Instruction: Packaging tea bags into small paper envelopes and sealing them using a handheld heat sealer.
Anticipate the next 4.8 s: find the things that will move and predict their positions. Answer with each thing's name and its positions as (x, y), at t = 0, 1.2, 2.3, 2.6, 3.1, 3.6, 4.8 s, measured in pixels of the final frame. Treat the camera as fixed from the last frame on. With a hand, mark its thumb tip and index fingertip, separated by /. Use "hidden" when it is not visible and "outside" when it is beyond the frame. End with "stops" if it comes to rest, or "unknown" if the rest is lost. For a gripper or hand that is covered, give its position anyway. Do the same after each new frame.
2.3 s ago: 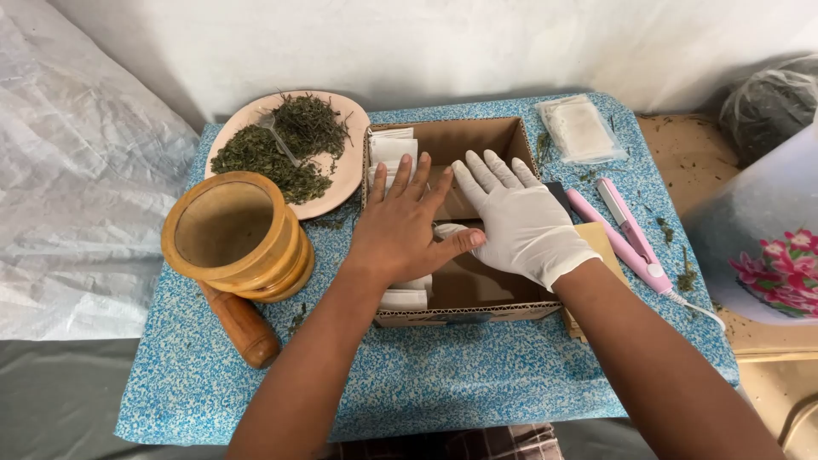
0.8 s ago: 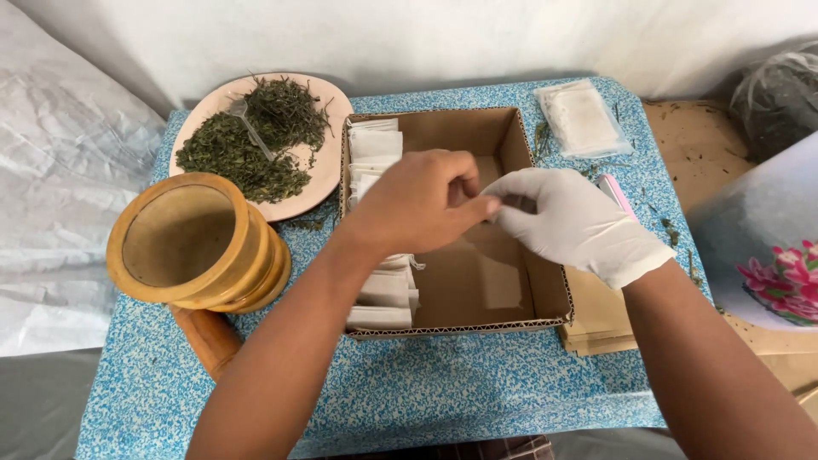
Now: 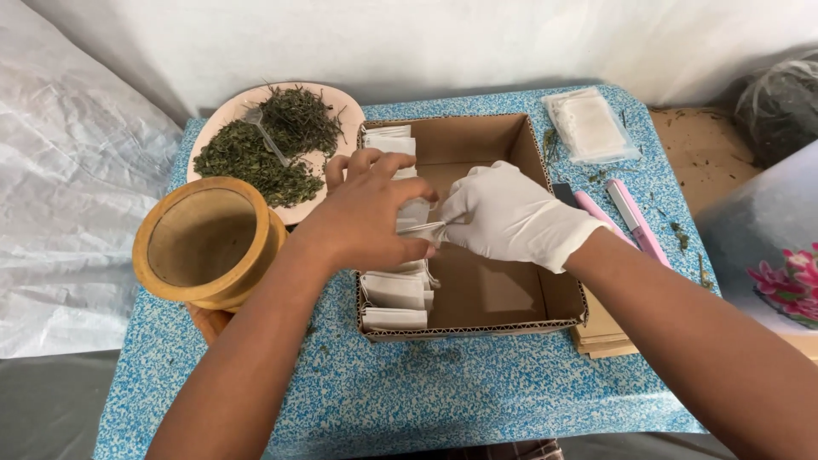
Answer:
pink handheld heat sealer: (626, 222) (626, 222) (626, 222) (626, 222) (626, 222) hidden (682, 237)
white tea bag with string: (424, 230) (502, 217) (511, 238) (530, 252) (516, 248) (535, 248) hidden
left hand: (430, 253)/(432, 209) (478, 198)/(480, 179) (509, 250)/(517, 188) (510, 263)/(510, 210) (508, 269)/(502, 218) (530, 260)/(531, 198) (729, 286)/(657, 230)
right hand: (441, 236)/(437, 233) (525, 204)/(516, 197) (526, 231)/(520, 233) (534, 235)/(538, 242) (533, 234)/(535, 236) (551, 223)/(543, 213) (672, 287)/(671, 231)

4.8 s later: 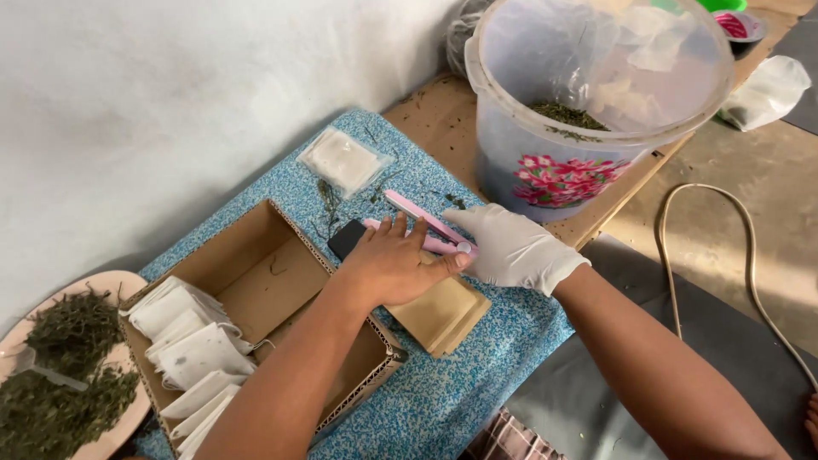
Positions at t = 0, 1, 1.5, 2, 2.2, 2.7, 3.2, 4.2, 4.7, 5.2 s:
pink handheld heat sealer: (428, 229) (362, 232) (285, 273) (243, 283) (244, 290) (233, 313) (57, 351) (150, 310) (150, 337) (156, 339)
white tea bag with string: hidden (337, 323) (337, 323) (347, 303) (361, 312) (294, 353) (134, 359) (165, 340) (179, 353) (187, 352)
left hand: (470, 252)/(424, 223) (360, 259)/(358, 238) (320, 323)/(271, 284) (370, 325)/(329, 292) (362, 308)/(346, 308) (306, 344)/(288, 345) (158, 321)/(128, 318) (160, 330)/(164, 329) (177, 333)/(179, 321) (190, 333)/(188, 322)
right hand: (464, 258)/(439, 213) (401, 259)/(366, 184) (346, 260)/(326, 240) (301, 271)/(284, 232) (303, 280)/(285, 240) (291, 305)/(292, 274) (158, 316)/(154, 270) (235, 295)/(215, 245) (237, 323)/(210, 273) (243, 328)/(211, 279)

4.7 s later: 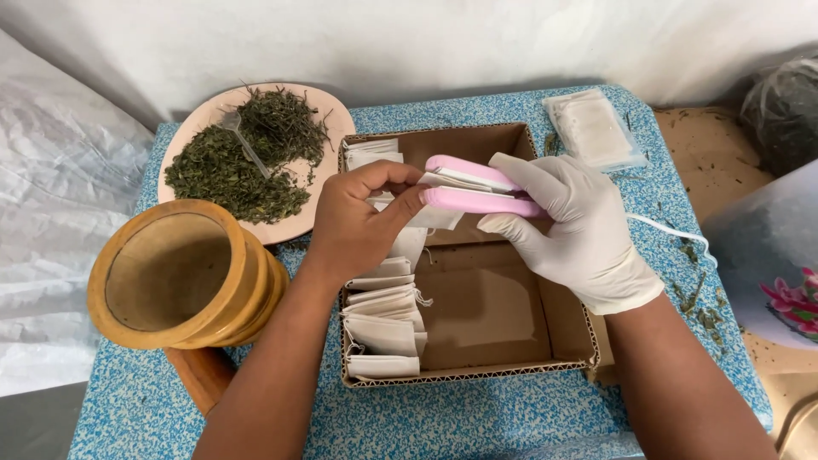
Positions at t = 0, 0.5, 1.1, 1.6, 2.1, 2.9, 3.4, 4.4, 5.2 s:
pink handheld heat sealer: (483, 188) (477, 192) (474, 196) (473, 197) (473, 198) (476, 177) (462, 186) (468, 183) (468, 189)
white tea bag with string: (437, 213) (439, 216) (443, 223) (443, 225) (444, 227) (455, 207) (450, 225) stops
left hand: (432, 192)/(431, 182) (434, 200)/(434, 189) (433, 201)/(430, 194) (434, 204)/(433, 192) (435, 206)/(434, 195) (443, 217)/(426, 170) (448, 217)/(429, 161) (426, 203)/(417, 159) (429, 201)/(405, 166)
right hand: (483, 221)/(496, 160) (476, 228)/(491, 165) (476, 228)/(486, 168) (475, 225)/(484, 170) (478, 224)/(486, 170) (482, 197)/(484, 150) (464, 210)/(460, 166) (468, 208)/(473, 163) (469, 213)/(470, 168)

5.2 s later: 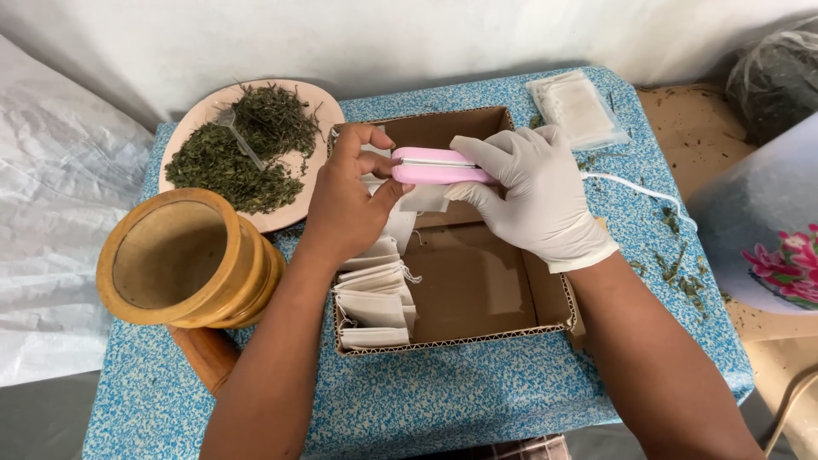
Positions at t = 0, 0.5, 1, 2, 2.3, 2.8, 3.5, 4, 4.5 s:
pink handheld heat sealer: (447, 166) (447, 165) (448, 169) (452, 172) (465, 160) (446, 178) (452, 185) (456, 181) (459, 188)
white tea bag with string: (426, 198) (431, 195) (429, 196) (436, 199) (441, 184) (425, 195) (429, 205) (433, 206) (444, 212)
left hand: (411, 180)/(387, 147) (433, 196)/(413, 137) (422, 184)/(414, 160) (427, 186)/(423, 158) (434, 220)/(421, 141) (373, 160)/(376, 101) (431, 224)/(426, 147) (421, 222)/(382, 131) (429, 216)/(425, 154)
right hand: (449, 189)/(448, 145) (451, 188)/(447, 148) (443, 190)/(451, 132) (450, 192)/(475, 179) (467, 178)/(497, 169) (439, 201)/(471, 183) (456, 205)/(471, 193) (457, 206)/(479, 193) (464, 207)/(481, 195)

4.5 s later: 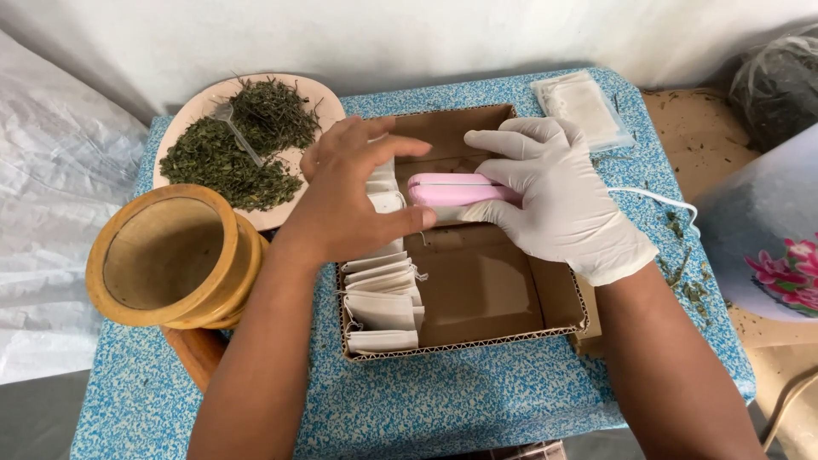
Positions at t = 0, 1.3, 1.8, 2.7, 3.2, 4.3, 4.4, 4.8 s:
left hand: (433, 218)/(429, 155) (446, 204)/(439, 157) (438, 198)/(429, 181) (433, 188)/(424, 169) (434, 190)/(423, 172) stops
right hand: (468, 210)/(485, 198) (482, 193)/(483, 179) (467, 199)/(466, 168) (470, 195)/(469, 141) (469, 194)/(468, 145) (471, 196)/(474, 163) stops

